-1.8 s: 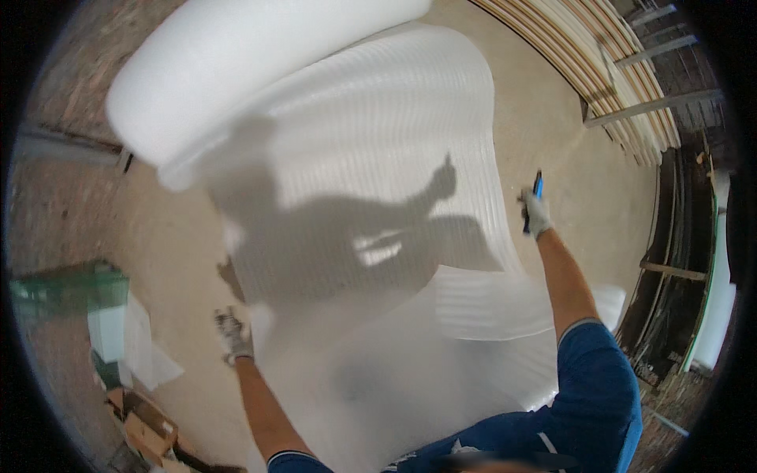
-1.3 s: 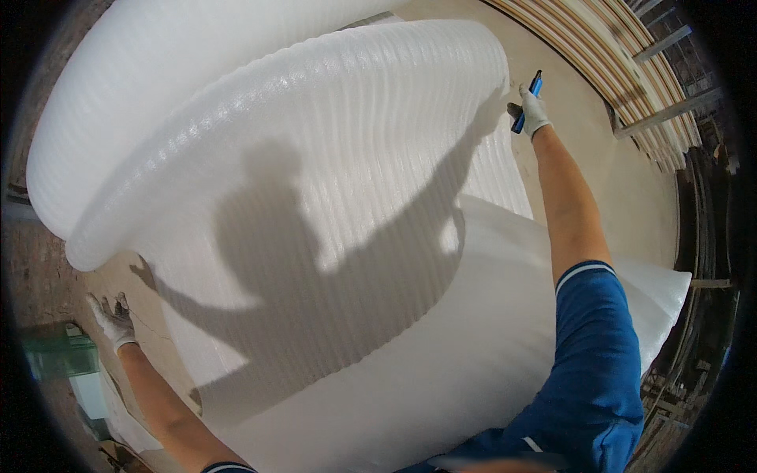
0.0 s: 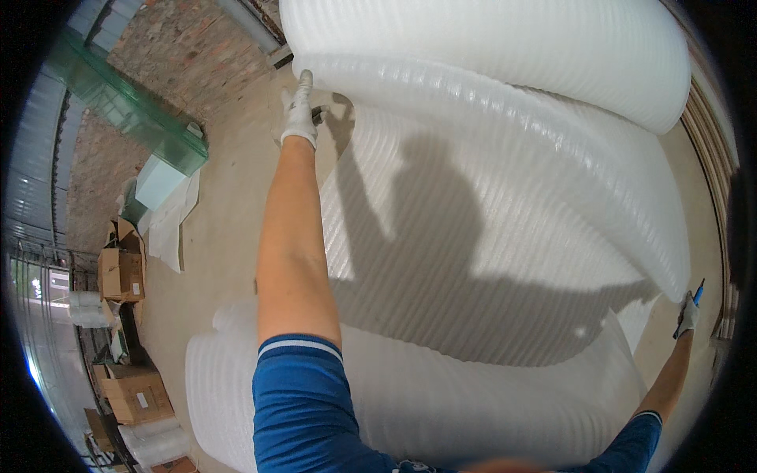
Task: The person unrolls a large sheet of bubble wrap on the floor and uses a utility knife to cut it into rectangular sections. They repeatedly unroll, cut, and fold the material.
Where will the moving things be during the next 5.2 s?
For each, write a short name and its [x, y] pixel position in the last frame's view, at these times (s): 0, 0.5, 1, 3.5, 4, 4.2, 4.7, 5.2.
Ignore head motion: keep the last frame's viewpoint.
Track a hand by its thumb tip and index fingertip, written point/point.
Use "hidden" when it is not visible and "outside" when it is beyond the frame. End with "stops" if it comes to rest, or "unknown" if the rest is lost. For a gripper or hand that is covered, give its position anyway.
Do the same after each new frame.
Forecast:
white foam wrap sheet: [473, 254] [466, 248] [482, 292] hidden hidden hidden hidden hidden
left hand: [306, 69]/[293, 82] [322, 130]/[322, 144] [183, 165]/[194, 176] unknown

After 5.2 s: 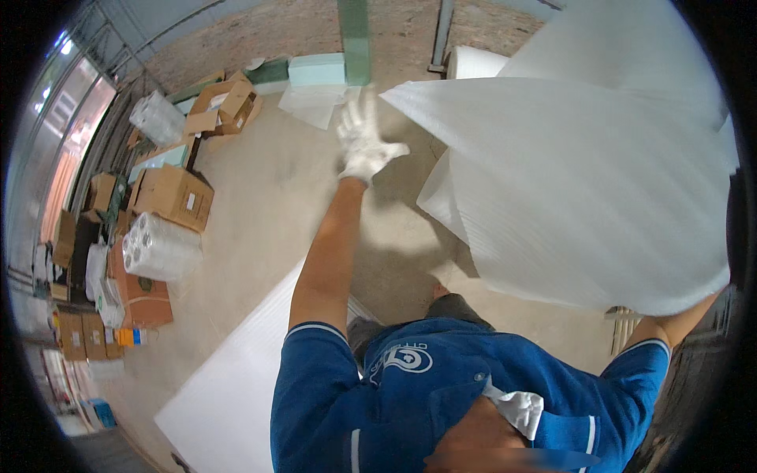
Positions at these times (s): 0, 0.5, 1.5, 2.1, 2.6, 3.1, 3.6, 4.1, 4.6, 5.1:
blue utility knife: [683, 195] hidden outside outside outside hidden outside outside outside outside
white foam wrap sheet: [585, 177] [363, 407] outside outside outside outside outside [149, 472] outside outside
left hand: [403, 150]/[370, 95] [286, 307]/[338, 287] [134, 457]/outside [138, 412]/[139, 407] [130, 401]/[132, 397] [136, 423]/[139, 420] [115, 447]/[116, 444] [103, 424]/[104, 420] [123, 432]/[124, 428] [120, 430]/[121, 427]

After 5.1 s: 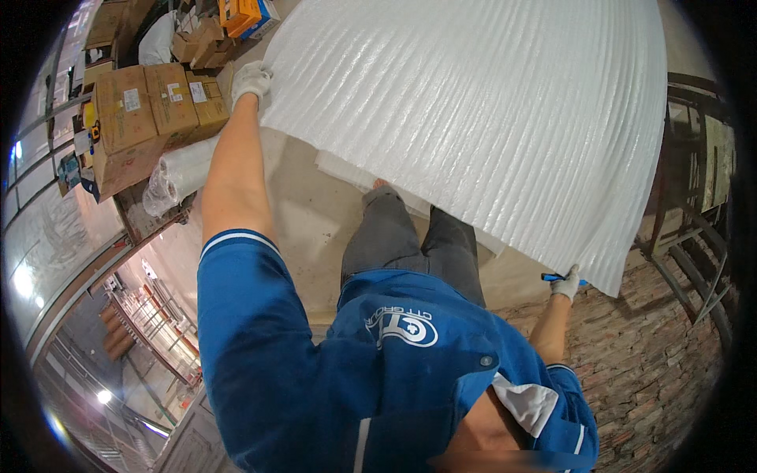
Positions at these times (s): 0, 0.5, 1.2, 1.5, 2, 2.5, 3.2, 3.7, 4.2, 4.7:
blue utility knife: [561, 279] [528, 270] [493, 262] [480, 244] [474, 243] [475, 247] [477, 254] [476, 247] [471, 245] [468, 256]
white foam wrap sheet: [485, 101] [433, 136] [419, 169] [411, 177] [429, 164] [427, 168] [418, 173] [414, 172] [433, 161] [452, 121]
left hand: [268, 72]/[269, 70] [293, 126]/[293, 123] [318, 142]/[317, 140] [314, 142]/[306, 143] [404, 193]/[414, 186] [400, 194]/[412, 188] [393, 199]/[392, 199] [391, 192]/[391, 192] [392, 193]/[393, 190] [392, 203]/[391, 195]
right hand: [579, 262]/[571, 266] [542, 254]/[535, 261] [501, 249]/[495, 253] [489, 233]/[484, 235] [483, 230]/[482, 234] [483, 234]/[480, 235] [484, 241]/[483, 244] [481, 232]/[478, 234] [478, 232]/[478, 239] [473, 245]/[470, 246]

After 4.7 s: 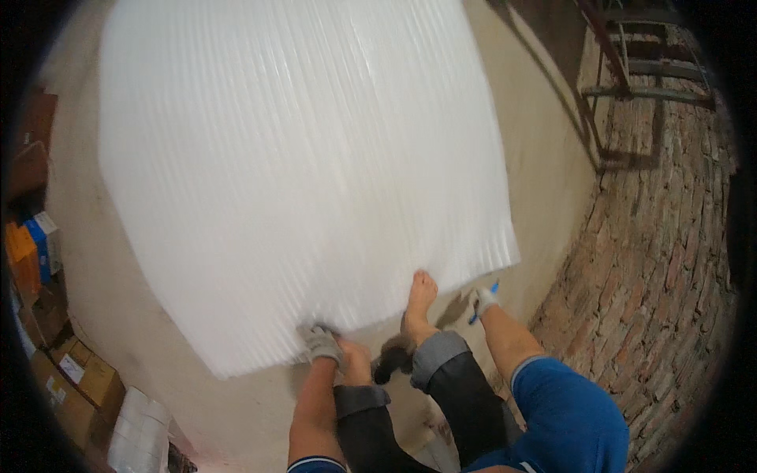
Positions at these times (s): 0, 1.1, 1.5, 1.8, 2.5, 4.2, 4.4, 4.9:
blue utility knife: [485, 302] [689, 96] hidden hidden hidden hidden outside hidden
white foam wrap sheet: [307, 166] outside outside outside outside outside outside outside
left hand: [340, 345]/[328, 333] [91, 394]/[136, 415] unknown
right hand: [478, 286]/[476, 289] [686, 88]/[677, 96] unknown

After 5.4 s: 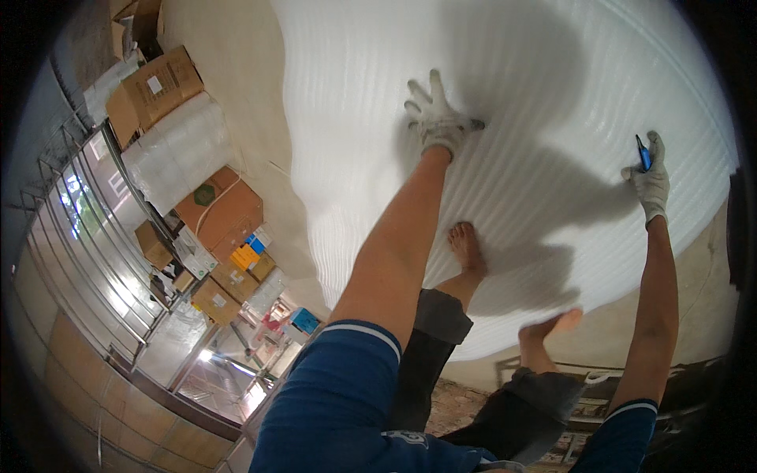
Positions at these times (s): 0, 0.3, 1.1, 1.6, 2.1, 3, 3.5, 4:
blue utility knife: [645, 158] [639, 165] [658, 165] [726, 176] [707, 215] [644, 239] [644, 241] [658, 262]
white foam wrap sheet: [497, 154] [497, 154] [497, 154] outside [580, 17] [597, 37] stops
left hand: [484, 128]/[433, 77] [486, 120]/[446, 62] outside outside outside unknown
right hand: [628, 170]/[651, 130] [624, 179]/[649, 140] [654, 158]/[658, 146] [719, 155]/[716, 164] [703, 186]/[701, 201] [646, 229]/[648, 233] [645, 231]/[647, 234] [658, 239]/[658, 246]

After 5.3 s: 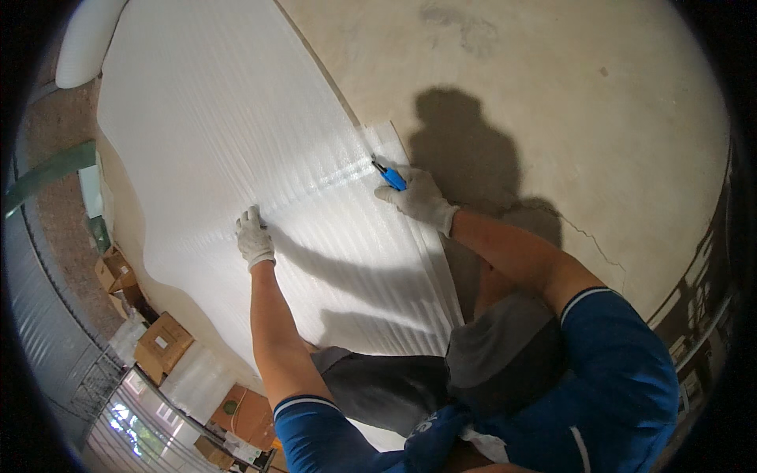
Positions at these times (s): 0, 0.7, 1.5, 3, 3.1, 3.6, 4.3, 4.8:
blue utility knife: [397, 181] [409, 170] [463, 124] [209, 208] [209, 210] [213, 218] [285, 60] [471, 150]
white foam wrap sheet: [284, 201] [293, 221] [278, 225] [242, 346] [242, 346] [242, 346] [242, 346] [269, 196]
left hand: [258, 226]/[257, 210] [262, 222]/[256, 205] [217, 236]/[207, 225] [242, 326]/[237, 333] [250, 320]/[244, 323] [223, 312]/[214, 311] [220, 246]/[211, 238] [220, 245]/[212, 240]
right hand: [377, 192]/[394, 194] [391, 183]/[397, 179] [432, 122]/[453, 110] [216, 221]/[209, 207] [216, 222]/[209, 209] [217, 233]/[212, 217] [263, 67]/[284, 61] [446, 136]/[452, 133]

